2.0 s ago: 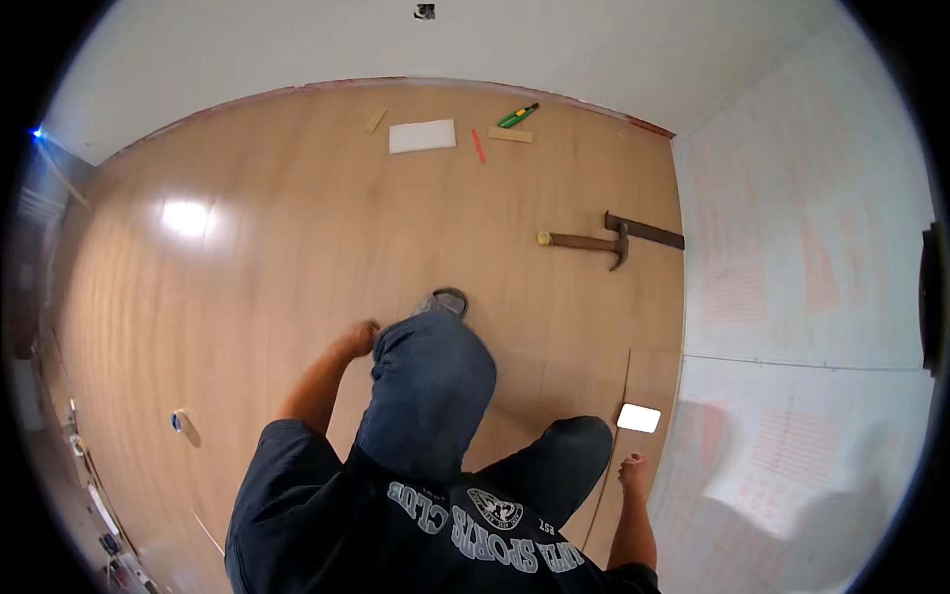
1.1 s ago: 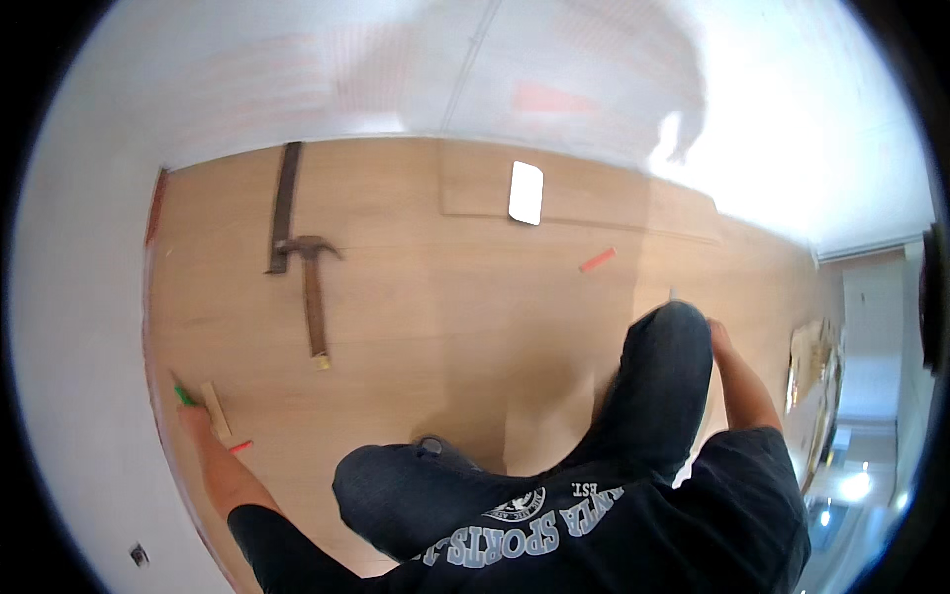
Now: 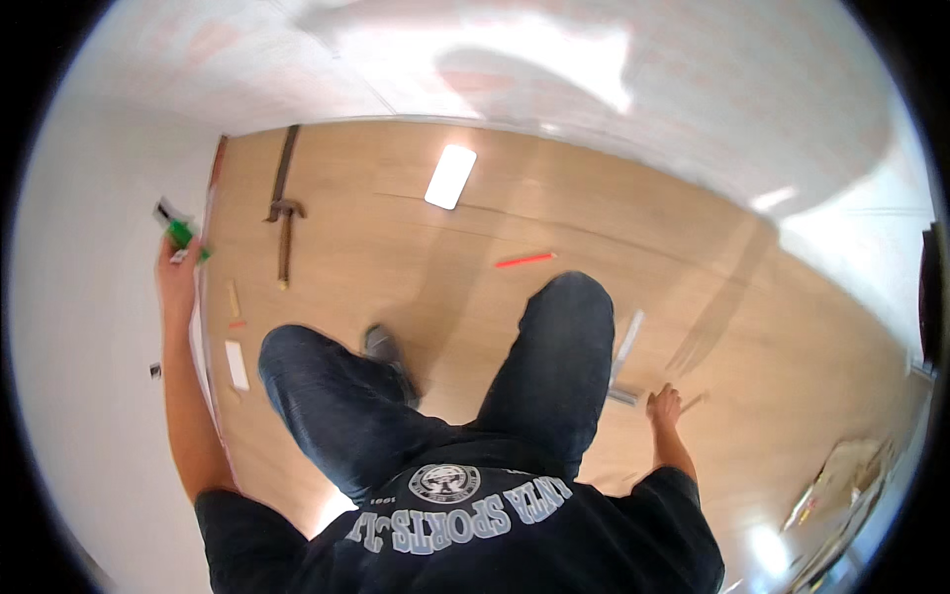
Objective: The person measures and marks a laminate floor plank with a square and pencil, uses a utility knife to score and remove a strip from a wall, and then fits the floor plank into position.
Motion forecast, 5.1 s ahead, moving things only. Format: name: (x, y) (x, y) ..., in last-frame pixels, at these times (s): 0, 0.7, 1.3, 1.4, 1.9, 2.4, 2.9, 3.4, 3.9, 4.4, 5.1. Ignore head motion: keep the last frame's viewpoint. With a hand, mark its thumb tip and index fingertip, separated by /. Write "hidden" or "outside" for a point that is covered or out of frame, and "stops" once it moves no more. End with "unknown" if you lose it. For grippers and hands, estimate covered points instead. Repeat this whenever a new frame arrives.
green utility knife: (180, 233) (525, 204) (490, 167) (529, 185) (612, 190) (545, 147) (506, 134) (589, 151) (587, 154) (627, 164) (614, 158)
metal try square: (623, 353) (655, 366) (675, 374) (697, 380) hidden hidden hidden hidden hidden hidden hidden
left hand: (195, 237)/(188, 226) (530, 208)/(529, 217) (505, 172)/(498, 181) (546, 190)/(534, 194) (599, 199)/(593, 190) (496, 144)/(485, 130) (480, 134)/(468, 129) (473, 134)/(461, 129) (566, 139)/(552, 150) (574, 143)/(565, 144) (574, 149)/(569, 153)
right hand: (651, 396)/(665, 389) (673, 313)/(681, 306) (646, 403)/(665, 394) (684, 382)/(702, 376) (623, 211)/(624, 191) (565, 162)/(553, 142) (525, 147)/(506, 134) (607, 169)/(588, 151) (605, 172)/(587, 154) (643, 182)/(628, 164) (633, 177)/(616, 158)

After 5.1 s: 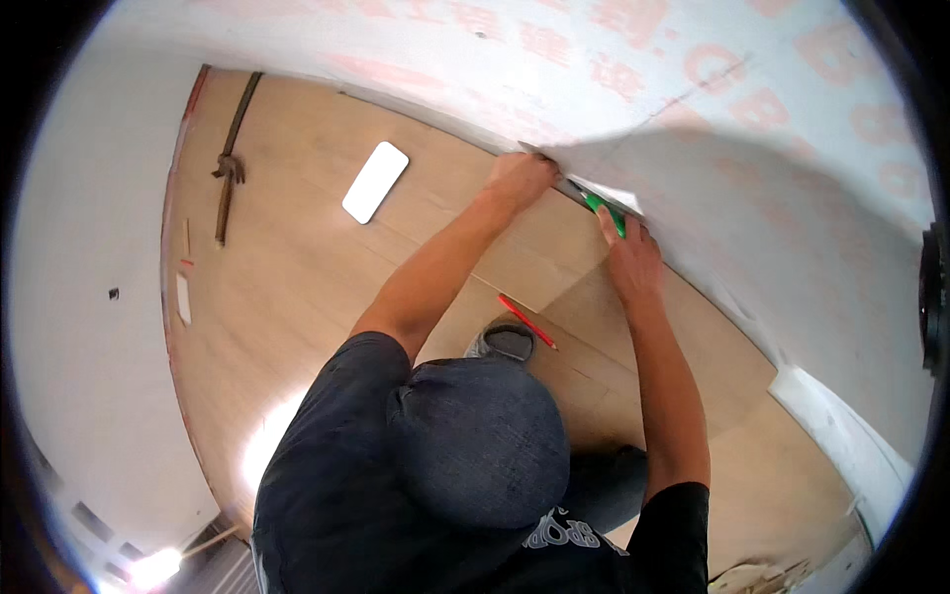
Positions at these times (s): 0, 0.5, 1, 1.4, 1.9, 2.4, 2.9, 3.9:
green utility knife: (601, 208) (627, 226) (712, 294) (745, 332) (746, 385) (619, 408) stops
white foam strip: (698, 273) (698, 273) (698, 273) (698, 273) (698, 273) (674, 262) (606, 288) (759, 456)
left hand: (553, 177)/(546, 179) (549, 171)/(535, 172) (539, 165)/(522, 160) (529, 163)/(515, 156) (538, 164)/(524, 161) (592, 272)/(610, 240) (512, 177)/(515, 152) (484, 166)/(479, 132)
right hand: (620, 241)/(605, 208) (641, 257)/(629, 227) (718, 321)/(715, 294) (749, 352)/(747, 331) (742, 404)/(754, 386) (634, 250)/(638, 236) (619, 304)/(624, 296) (770, 474)/(767, 477)

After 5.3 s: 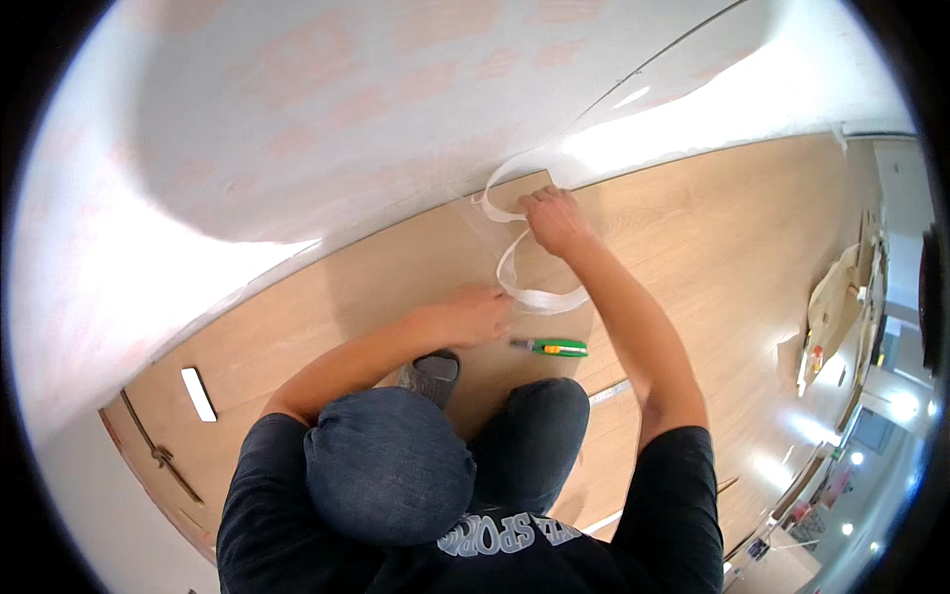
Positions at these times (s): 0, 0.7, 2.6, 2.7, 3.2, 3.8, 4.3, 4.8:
red pencil: (302, 386) (302, 386) (302, 386) (302, 386) (302, 386) (302, 386) (302, 386) (324, 386)
metal try square: (609, 394) (609, 394) (609, 394) (609, 394) (609, 394) (609, 394) (636, 368) (661, 342)
white foam strip: (520, 282) (637, 194) (706, 180) (739, 200) (766, 404) (584, 485) stops
left hand: (503, 328)/(503, 311) (558, 226)/(566, 193) (550, 193)/(562, 168) (554, 196)/(566, 171) (554, 190)/(563, 166) (463, 264)/(484, 239) (342, 441)/(344, 422) (326, 386)/(323, 374)
right hand: (532, 220)/(526, 203) (679, 134)/(677, 122) (746, 175)/(745, 178) (773, 198)/(774, 202) (825, 455)/(832, 448) (725, 558)/(728, 557) (591, 382)/(593, 385) (638, 334)/(636, 337)

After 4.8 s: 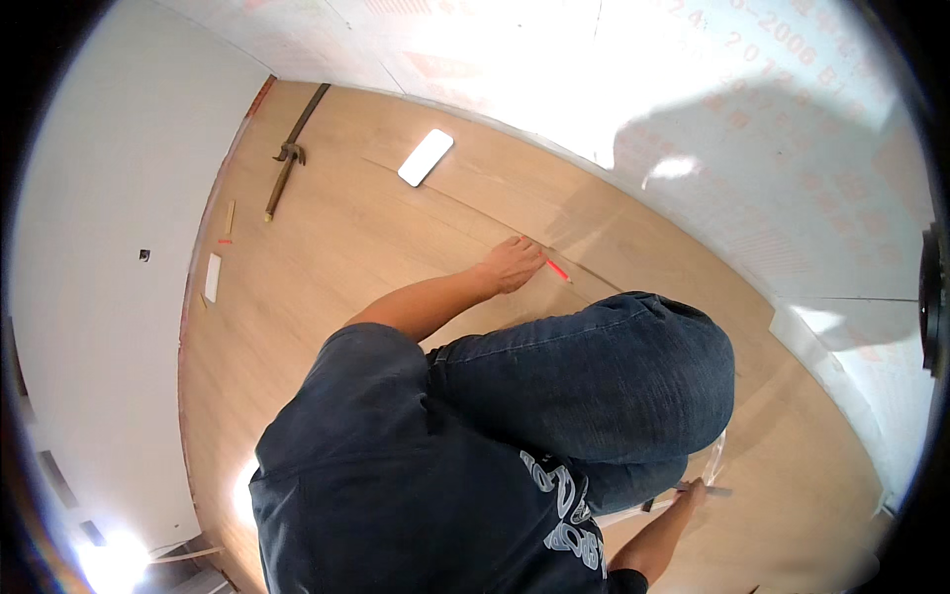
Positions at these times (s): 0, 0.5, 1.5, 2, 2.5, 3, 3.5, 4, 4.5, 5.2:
red pencil: (552, 266) (522, 284) (562, 227) (536, 234) (535, 235) (517, 223) (766, 351) (756, 377) (743, 411) (753, 381)
metal try square: (710, 489) (716, 476) (728, 444) (725, 424) (721, 401) (716, 376) (766, 383) (754, 385) (754, 383) (768, 359)
left hand: (527, 270)/(534, 261) (526, 284)/(524, 278) (529, 234)/(527, 229) (530, 247)/(530, 235) (520, 253)/(540, 232) (512, 231)/(509, 225) (756, 359)/(741, 353) (750, 385)/(743, 381) (765, 343)/(777, 323) (761, 337)/(772, 334)
right hand: (697, 472)/(692, 473) (654, 510)/(654, 513) (703, 430)/(715, 435) (682, 364)/(695, 353) (684, 357)/(699, 345) (698, 385)/(709, 384) (743, 387)/(754, 387) (731, 390)/(743, 387) (730, 418)/(739, 416) (743, 393)/(753, 388)

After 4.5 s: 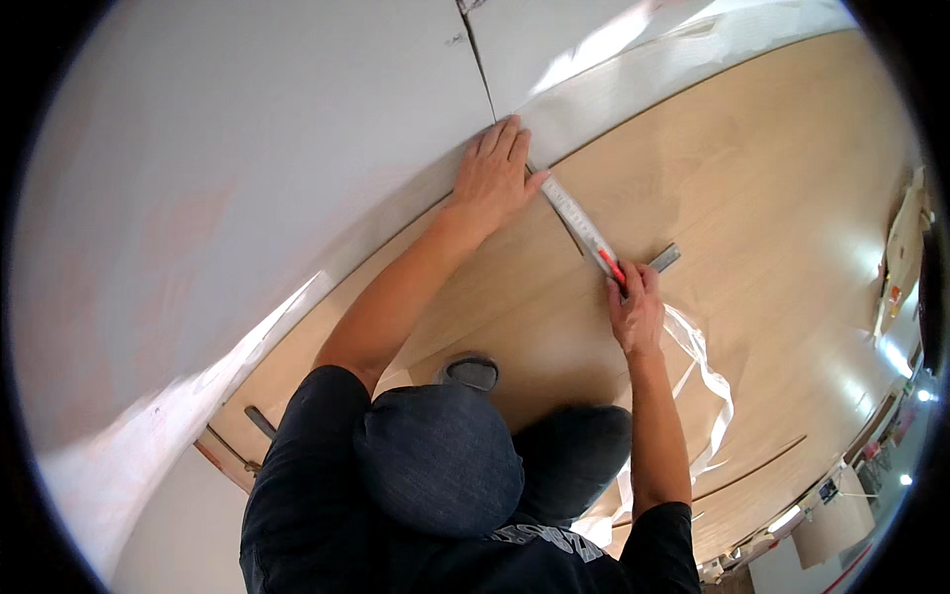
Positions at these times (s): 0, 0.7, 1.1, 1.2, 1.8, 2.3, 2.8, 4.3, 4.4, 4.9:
red pencil: (613, 267) (582, 230) (579, 232) (578, 231) (578, 233) (578, 234) (578, 233) (593, 316) stops
metal try square: (585, 230) (565, 187) (563, 187) (563, 188) (564, 189) (565, 188) (565, 189) (575, 277) stops
left hand: (541, 172)/(524, 130) (526, 179)/(534, 152) (524, 182)/(539, 160) (524, 182)/(540, 160) (526, 182)/(542, 161) (526, 181)/(542, 160) (524, 183)/(541, 161) (521, 274)/(552, 258) stops
right hand: (612, 282)/(622, 262) (593, 243)/(600, 219) (593, 247)/(601, 222) (593, 247)/(601, 223) (595, 251)/(600, 224) (594, 252)/(600, 224) (593, 249)/(599, 224) (597, 328)/(607, 310) stops

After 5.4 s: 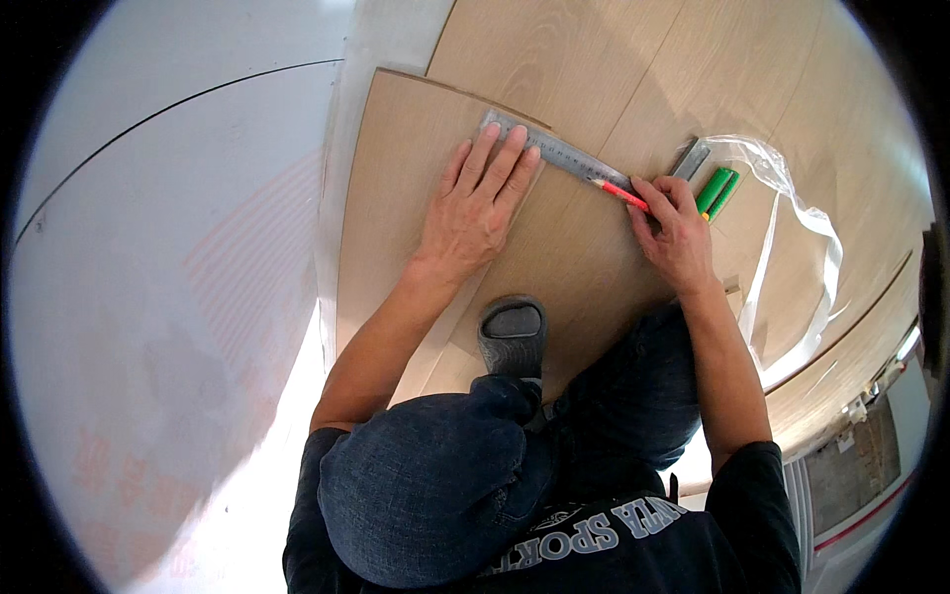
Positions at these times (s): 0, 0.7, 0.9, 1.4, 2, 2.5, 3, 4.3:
red pencil: (625, 195) (592, 100) (567, 63) (543, 57) (545, 77) (553, 83) (682, 138) hidden
metal try square: (574, 160) (589, 164) (594, 162) (585, 160) (583, 161) (587, 162) (613, 124) hidden
left hand: (507, 194)/(529, 155) (526, 195)/(545, 148) (529, 194)/(549, 145) (527, 194)/(546, 145) (528, 193)/(544, 145) (529, 191)/(546, 145) (519, 246)/(532, 202) (394, 178)/(369, 114)
right hand: (637, 208)/(638, 182) (603, 131)/(567, 103) (550, 78)/(534, 70) (517, 75)/(520, 74) (513, 90)/(515, 90) (530, 90)/(525, 84) (671, 162)/(659, 136) (736, 395)/(728, 392)

